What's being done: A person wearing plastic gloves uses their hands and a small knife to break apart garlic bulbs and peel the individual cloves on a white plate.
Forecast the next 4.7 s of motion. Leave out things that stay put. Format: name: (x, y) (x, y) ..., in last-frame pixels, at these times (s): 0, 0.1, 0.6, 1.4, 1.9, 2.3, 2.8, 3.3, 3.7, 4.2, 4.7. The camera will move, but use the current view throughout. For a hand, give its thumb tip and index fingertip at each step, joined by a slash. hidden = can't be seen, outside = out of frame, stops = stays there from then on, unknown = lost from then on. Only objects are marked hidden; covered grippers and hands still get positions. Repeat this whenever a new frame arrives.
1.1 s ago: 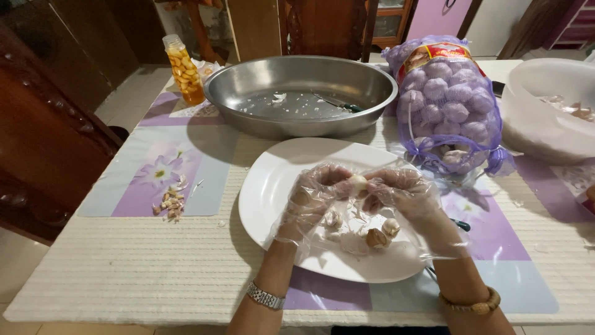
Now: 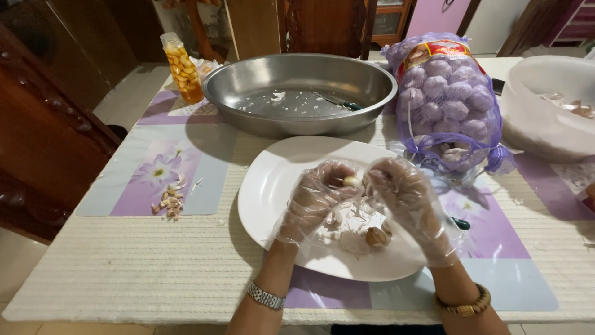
left hand: (362, 189)/(356, 172) (360, 182)/(355, 167) (352, 179)/(347, 175) (352, 179)/(346, 177) (352, 180)/(344, 180) (353, 183)/(344, 180) (349, 181)/(345, 174) (353, 184)/(348, 177) (355, 184)/(351, 181) (352, 181)/(356, 173) (349, 186)/(350, 169)
right hand: (372, 178)/(368, 176) (375, 178)/(369, 171) (371, 193)/(361, 180) (373, 186)/(366, 172) (373, 189)/(371, 174) (372, 189)/(370, 180) (371, 191)/(366, 180) (370, 194)/(367, 185) (370, 187)/(367, 180) (377, 179)/(364, 177) (377, 183)/(366, 178)

